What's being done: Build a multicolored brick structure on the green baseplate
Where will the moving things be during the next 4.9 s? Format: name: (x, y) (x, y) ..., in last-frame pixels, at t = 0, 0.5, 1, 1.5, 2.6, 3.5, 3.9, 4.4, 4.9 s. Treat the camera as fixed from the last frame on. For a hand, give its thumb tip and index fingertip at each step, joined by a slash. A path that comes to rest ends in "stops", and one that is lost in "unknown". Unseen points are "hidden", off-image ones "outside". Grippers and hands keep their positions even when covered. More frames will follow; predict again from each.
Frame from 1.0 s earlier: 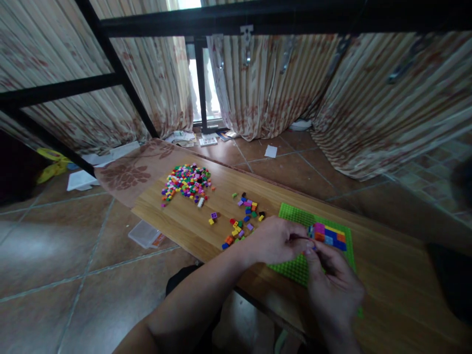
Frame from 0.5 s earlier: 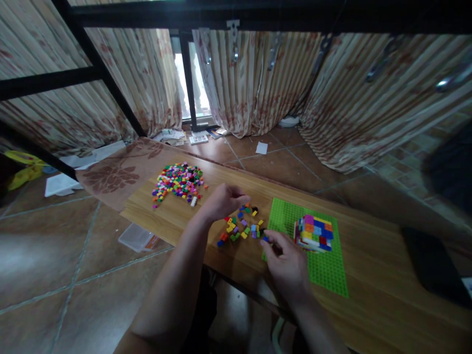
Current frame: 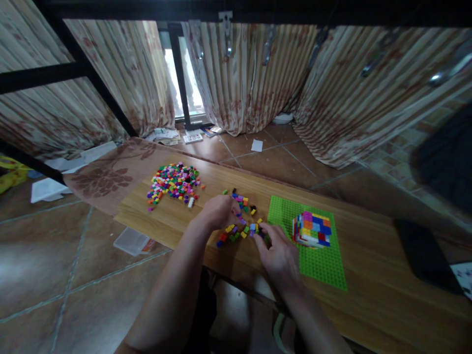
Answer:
light blue brick: (253, 227) (254, 225) (296, 225) (360, 230) (330, 235) (328, 231) hidden hidden hidden
purple brick: (206, 215) (206, 215) (240, 216) (283, 218) (303, 221) (307, 221) (313, 221) (315, 222) (324, 231)
right hand: (257, 234)/(257, 226) (254, 227)/(252, 224) (297, 229)/(298, 220) (361, 232)/(361, 228) (333, 240)/(330, 235) (330, 227)/(327, 227) (329, 229)/(327, 227) (328, 227)/(328, 225) (332, 228)/(325, 229)

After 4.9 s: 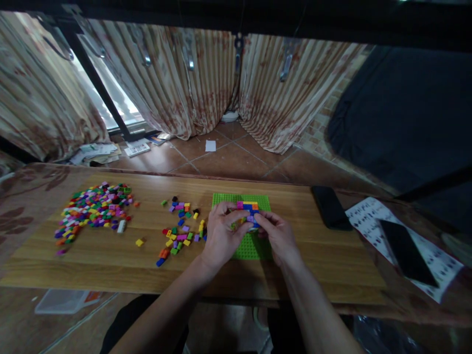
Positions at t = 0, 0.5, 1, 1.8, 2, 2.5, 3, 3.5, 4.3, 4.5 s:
small pink brick: hidden hidden hidden hidden hidden hidden (181, 226) (225, 217) (241, 214) (241, 214)
left hand: (250, 222)/(251, 215) (247, 223)/(249, 214) (241, 223)/(244, 212) (180, 220)/(189, 220) (173, 226)/(185, 226) (180, 242)/(185, 239) (184, 230)/(185, 231) (224, 220)/(229, 223) (240, 214)/(238, 220) (241, 215)/(239, 221)
right hand: (255, 214)/(257, 215) (249, 214)/(254, 209) (248, 214)/(253, 208) (222, 250)/(215, 250) (209, 255)/(203, 256) (204, 254)/(199, 254) (208, 250)/(201, 251) (257, 218)/(255, 216) (272, 209)/(270, 209) (269, 210)/(267, 209)

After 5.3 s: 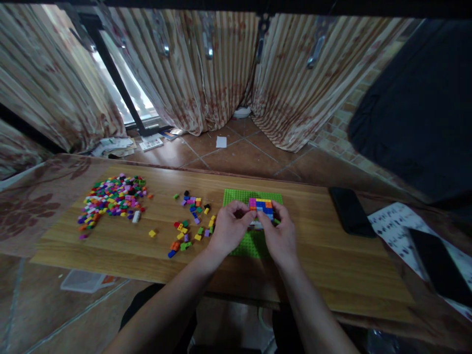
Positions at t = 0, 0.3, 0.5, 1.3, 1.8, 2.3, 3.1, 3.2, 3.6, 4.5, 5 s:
magenta brick: hidden hidden hidden (193, 202) (193, 202) (193, 202) (233, 229) (234, 228) (227, 218) (214, 201) (232, 214)
lavender brick: hidden hidden hidden hidden hidden hidden (237, 230) (237, 231) (228, 235) (213, 241) (207, 241)
left hand: (256, 213)/(251, 217) (257, 213)/(251, 218) (249, 205)/(246, 214) (182, 202)/(189, 202) (184, 205)/(190, 201) (187, 205)/(191, 204) (232, 234)/(233, 235) (233, 234)/(234, 236) (237, 231)/(232, 237) (213, 208)/(219, 202) (236, 215)/(235, 216)
right hand: (261, 211)/(270, 201) (260, 211)/(270, 201) (268, 208)/(270, 202) (275, 208)/(274, 207) (274, 209)/(274, 207) (274, 209)/(274, 207) (234, 237)/(235, 218) (235, 235)/(234, 220) (234, 233)/(229, 232) (214, 243)/(210, 241) (233, 240)/(225, 237)

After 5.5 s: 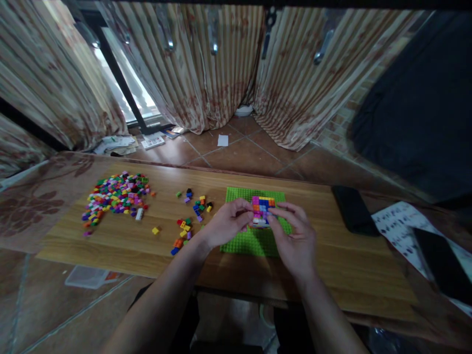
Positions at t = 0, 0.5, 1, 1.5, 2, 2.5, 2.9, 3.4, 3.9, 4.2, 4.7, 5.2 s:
left hand: (258, 215)/(255, 216) (261, 215)/(254, 216) (261, 212)/(254, 215) (262, 211)/(253, 216) (251, 205)/(248, 216) (250, 212)/(254, 209) (235, 203)/(239, 201) (232, 202)/(237, 200) (199, 257)/(203, 246) (192, 319)/(199, 299) (183, 298)/(186, 279) (184, 279)/(186, 261)
right hand: (272, 216)/(269, 212) (264, 217)/(260, 214) (270, 212)/(275, 202) (267, 211)/(274, 200) (285, 206)/(280, 203) (280, 209)/(273, 206) (247, 223)/(256, 197) (269, 217)/(275, 193) (311, 229)/(309, 219) (311, 231)/(307, 221) (311, 234)/(308, 223) (312, 250)/(308, 235)

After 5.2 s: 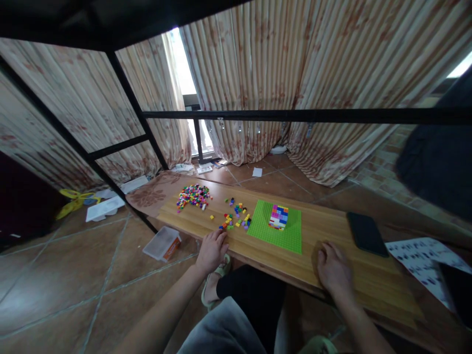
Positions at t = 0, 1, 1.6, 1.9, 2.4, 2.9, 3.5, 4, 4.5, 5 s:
left hand: (226, 245)/(227, 236) (229, 205)/(228, 197) (229, 202)/(236, 205) (223, 205)/(229, 206) (216, 206)/(223, 204) (227, 234)/(219, 211) (225, 228)/(220, 213) (224, 226)/(226, 222) (223, 227)/(225, 221) (216, 229)/(222, 220)
right hand: (320, 253)/(319, 244) (233, 212)/(243, 204) (231, 208)/(232, 206) (232, 208)/(229, 207) (241, 208)/(240, 205) (242, 214)/(240, 211) (244, 230)/(244, 225) (246, 233)/(244, 227) (245, 234)/(244, 228) (252, 238)/(251, 230)

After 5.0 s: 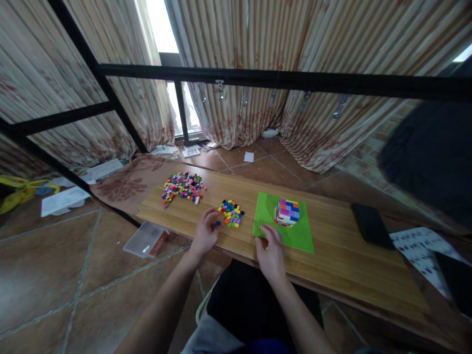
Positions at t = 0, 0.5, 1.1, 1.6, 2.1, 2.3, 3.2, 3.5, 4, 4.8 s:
small yellow brick: hidden hidden hidden (244, 202) (245, 204) (266, 222) (298, 217) (297, 217) (296, 217) hidden
left hand: (215, 227)/(222, 216) (221, 222)/(224, 221) stops
right hand: (259, 238)/(257, 228) (238, 228)/(235, 223) (243, 217)/(238, 215) (251, 213)/(247, 210) (247, 205)/(244, 206) (267, 223)/(264, 222) (302, 218)/(296, 218) (300, 218)/(294, 218) (300, 222)/(292, 218) (293, 240)/(286, 235)

